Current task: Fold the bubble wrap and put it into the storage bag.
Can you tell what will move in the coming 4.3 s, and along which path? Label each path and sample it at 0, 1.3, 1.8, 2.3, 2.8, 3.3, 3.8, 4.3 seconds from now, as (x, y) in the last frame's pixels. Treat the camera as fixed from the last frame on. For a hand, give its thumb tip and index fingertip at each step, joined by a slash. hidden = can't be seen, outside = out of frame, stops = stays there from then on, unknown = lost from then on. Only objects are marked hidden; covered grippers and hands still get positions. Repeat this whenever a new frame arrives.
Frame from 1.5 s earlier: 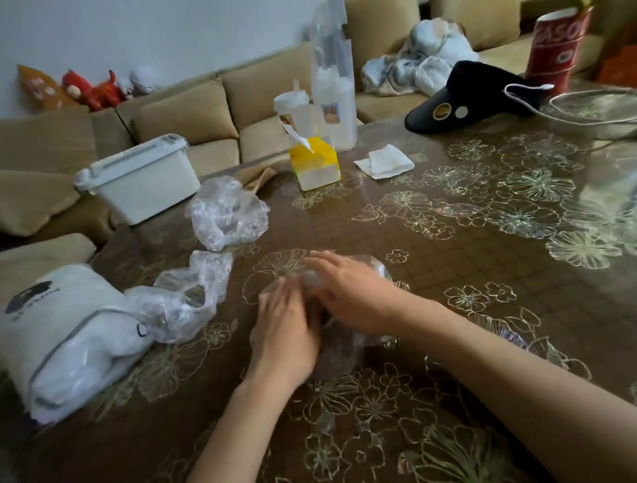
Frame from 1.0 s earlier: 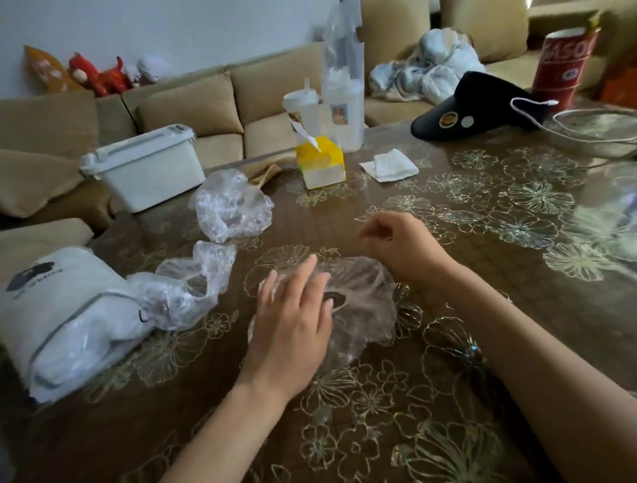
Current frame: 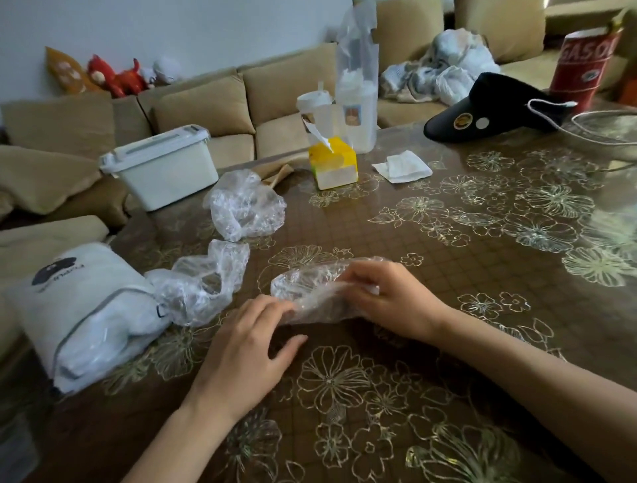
clear plastic wrap: (323, 291) (326, 310) (322, 317) (315, 327) (319, 320) (326, 321) (327, 331) (262, 477)
left hand: (309, 331)/(298, 312) (277, 304)/(275, 332) (257, 321)/(256, 337) (325, 287)/(320, 246) (320, 337)/(278, 300) (275, 335)/(260, 337) (289, 372)/(290, 356) (260, 413)/(286, 458)
right hand: (336, 284)/(335, 285) (348, 262)/(373, 283) (349, 269)/(371, 276) (343, 293)/(327, 278) (347, 338)/(334, 282) (379, 254)/(374, 255) (343, 395)/(310, 341) outside

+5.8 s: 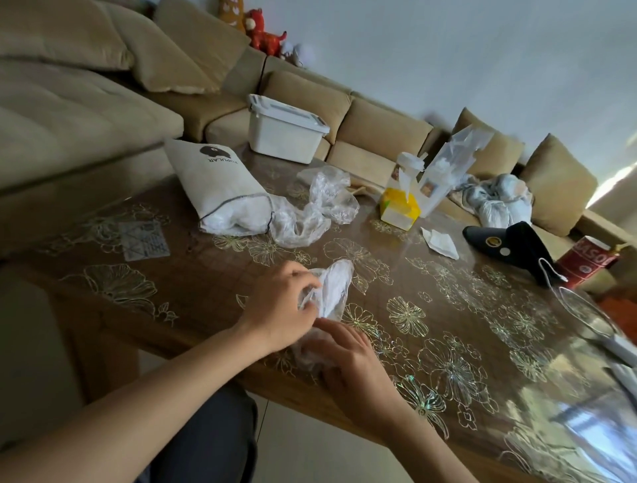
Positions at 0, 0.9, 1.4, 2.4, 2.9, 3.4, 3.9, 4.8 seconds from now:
clear plastic wrap: (324, 304) (316, 305) (322, 301) (320, 295) (321, 291) (317, 296) (314, 296) (320, 288)
left hand: (314, 297)/(320, 279) (301, 275)/(310, 260) (326, 292)/(330, 293) (311, 295)/(309, 285) (325, 316)/(315, 294) (302, 299)/(290, 316) (291, 284)/(288, 275) (320, 274)/(320, 286)
right hand: (323, 364)/(297, 344) (319, 361)/(304, 346) (323, 317)/(321, 328) (337, 323)/(334, 302) (322, 336)/(310, 315) (327, 308)/(325, 302) (337, 309)/(329, 295) (327, 308)/(314, 294)

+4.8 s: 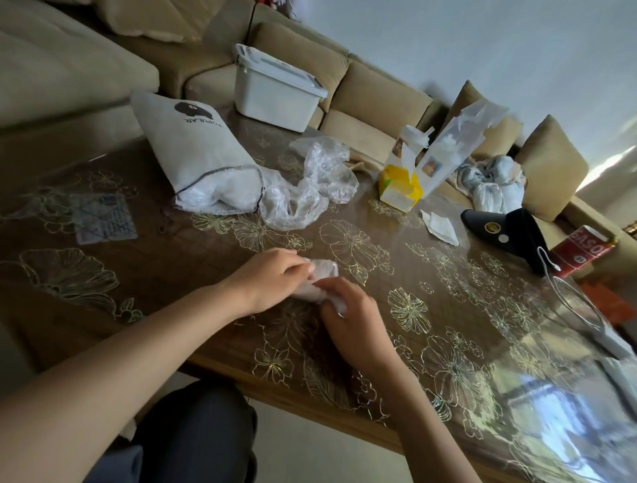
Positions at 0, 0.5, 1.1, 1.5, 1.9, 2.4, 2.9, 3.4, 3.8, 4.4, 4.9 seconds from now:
clear plastic wrap: (317, 280) (314, 267) (334, 255) (299, 234) (233, 211) (185, 172) hidden hidden hidden hidden hidden
clear plastic wrap: (293, 203) (293, 203) (293, 203) (293, 203) (293, 203) (293, 203) (293, 203) (287, 196) (316, 262) (342, 284) (350, 294)
white drawstring storage bag: (202, 154) (202, 154) (202, 154) (202, 154) (195, 149) (185, 139) (170, 139) (179, 150) stops
left hand: (318, 264)/(317, 276) (298, 238)/(292, 255) (325, 235)/(318, 233) (231, 206)/(232, 198) (191, 200)/(196, 167) (159, 193)/(169, 157) (163, 208)/(182, 172) (237, 233)/(253, 233) (308, 238)/(309, 241) (276, 244)/(299, 255) (263, 236)/(268, 257)
right hand: (325, 303)/(311, 286) (330, 263)/(330, 255) (345, 247)/(341, 247) (310, 240)/(309, 243) (231, 202)/(246, 208) (182, 181)/(185, 195) (185, 192)/(187, 194) (293, 217)/(297, 216) (276, 316)/(276, 286) (395, 293)/(395, 296) (314, 368)/(316, 329)

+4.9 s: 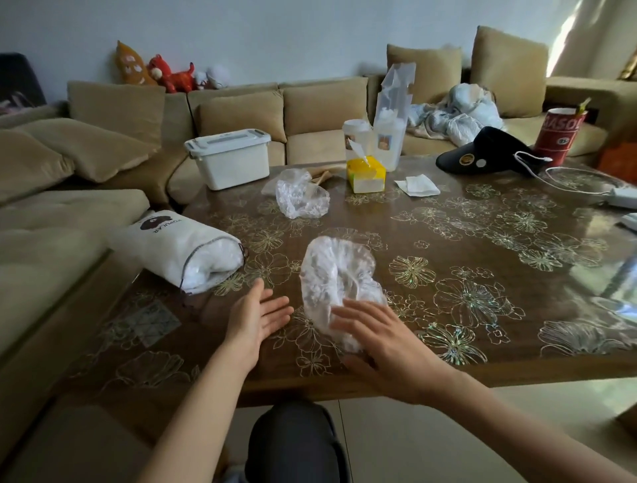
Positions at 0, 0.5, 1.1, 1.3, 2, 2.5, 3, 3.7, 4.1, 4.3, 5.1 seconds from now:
clear plastic wrap: (340, 287) (340, 301) (322, 311) (324, 313) (315, 309) (337, 305) (332, 315) (327, 306) (324, 305) (327, 305) (327, 311)
left hand: (262, 279)/(276, 292) (303, 275)/(297, 274) (259, 258)/(254, 261) (318, 279)/(312, 260) (385, 334)/(354, 312) (325, 340)/(333, 335) (316, 344)/(328, 312) (291, 302)/(293, 327) (288, 299)/(274, 302) (291, 293)/(290, 303) (281, 281)/(267, 277)
right hand: (341, 353)/(330, 325) (358, 271)/(378, 291) (360, 279)/(369, 282) (326, 267)/(350, 286) (366, 268)/(367, 267) (384, 292)/(396, 307) (365, 377)/(346, 309) (348, 278)/(362, 291) (345, 276)/(364, 278) (342, 274)/(362, 287) (371, 274)/(371, 269)

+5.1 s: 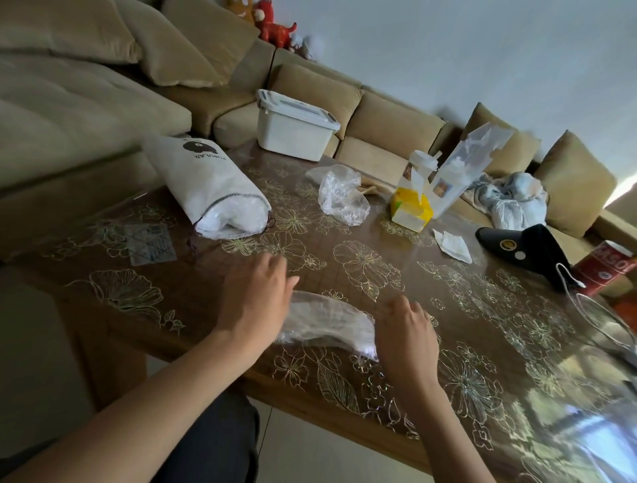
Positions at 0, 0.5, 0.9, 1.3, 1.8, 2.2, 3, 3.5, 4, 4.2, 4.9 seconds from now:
clear plastic wrap: (324, 322) (322, 323) (327, 327) (342, 335) (325, 319) (312, 347) (297, 327) (303, 327) (303, 322) (305, 319) (301, 309)
left hand: (298, 269)/(285, 257) (334, 328)/(313, 284) (334, 321)/(309, 286) (316, 316)/(309, 306) (322, 304)/(314, 291) (311, 340)/(299, 328) (274, 296)/(267, 269) (309, 332)/(327, 303) (291, 374)/(283, 355) (296, 353)/(281, 357) (285, 334)/(267, 340)
right hand: (386, 308)/(387, 304) (335, 335)/(341, 295) (345, 345)/(353, 299) (388, 344)/(393, 322) (388, 353)/(386, 316) (306, 384)/(321, 343) (295, 386)/(288, 364) (302, 396)/(291, 361) (305, 362)/(299, 349) (303, 362)/(299, 355) (284, 371)/(288, 340)

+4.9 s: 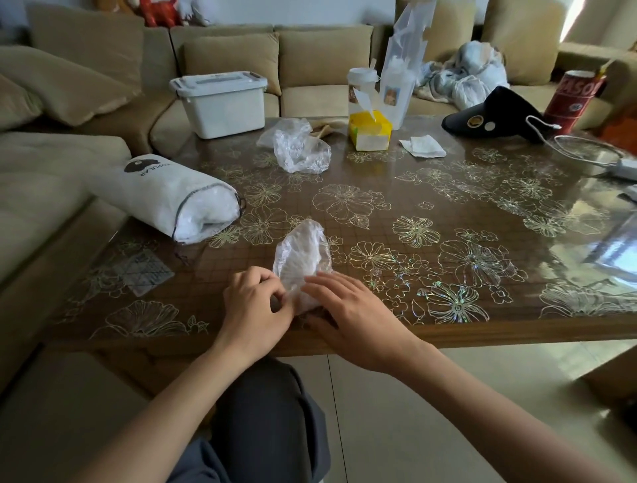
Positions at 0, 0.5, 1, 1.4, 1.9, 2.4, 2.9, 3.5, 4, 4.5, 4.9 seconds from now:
clear plastic wrap: (303, 264) (302, 262) (304, 258) (303, 255) (304, 254) (307, 261) (310, 256) (302, 258) (271, 253) (217, 226) (204, 213)
white drawstring storage bag: (166, 196) (166, 196) (166, 196) (166, 196) (166, 196) (166, 196) (166, 196) (166, 196) (166, 196) (159, 186) (157, 183)
left hand: (298, 289)/(286, 302) (307, 307)/(307, 284) (282, 264)/(279, 285) (292, 253)/(275, 275) (283, 277)/(296, 253) (284, 254)/(286, 270) (290, 241)/(275, 248) (277, 229)/(283, 236) (219, 226)/(220, 226) (195, 238)/(184, 209) (186, 236)/(172, 204)
right hand: (310, 318)/(303, 293) (318, 288)/(312, 289) (331, 256)/(327, 255) (327, 276)/(315, 256) (318, 269)/(307, 258) (325, 252)/(324, 253) (329, 235)/(337, 236) (303, 226)/(301, 235) (282, 255)/(283, 251) (218, 227)/(227, 223) (193, 220)/(207, 222)

